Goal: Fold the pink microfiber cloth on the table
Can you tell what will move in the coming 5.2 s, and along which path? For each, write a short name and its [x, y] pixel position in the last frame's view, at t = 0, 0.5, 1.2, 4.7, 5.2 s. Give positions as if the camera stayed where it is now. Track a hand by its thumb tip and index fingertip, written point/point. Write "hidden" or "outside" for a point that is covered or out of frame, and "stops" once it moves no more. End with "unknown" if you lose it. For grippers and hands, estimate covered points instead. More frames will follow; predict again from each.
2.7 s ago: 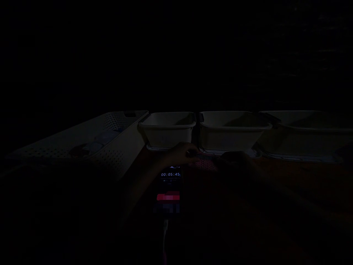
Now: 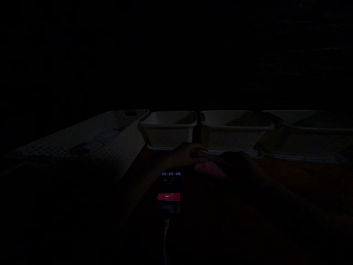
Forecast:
pink microfiber cloth: [209, 166] [211, 162] [211, 164] [200, 169] [203, 168]
left hand: [206, 162]/[208, 152] [204, 156]/[204, 149] [204, 154]/[203, 152] [193, 168]/[200, 163] [192, 167]/[200, 163]

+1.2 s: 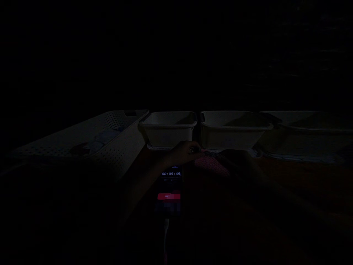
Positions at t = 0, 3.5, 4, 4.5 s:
pink microfiber cloth: [211, 164] [201, 169] [203, 168] [205, 166]
left hand: [204, 155]/[203, 152] [193, 168]/[200, 163] [192, 167]/[200, 163] [196, 168]/[208, 152]

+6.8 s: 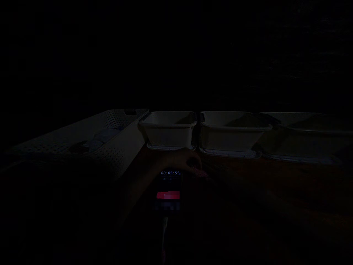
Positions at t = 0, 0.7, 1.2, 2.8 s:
left hand: [199, 175]/[202, 170] [194, 165]/[195, 162] stops

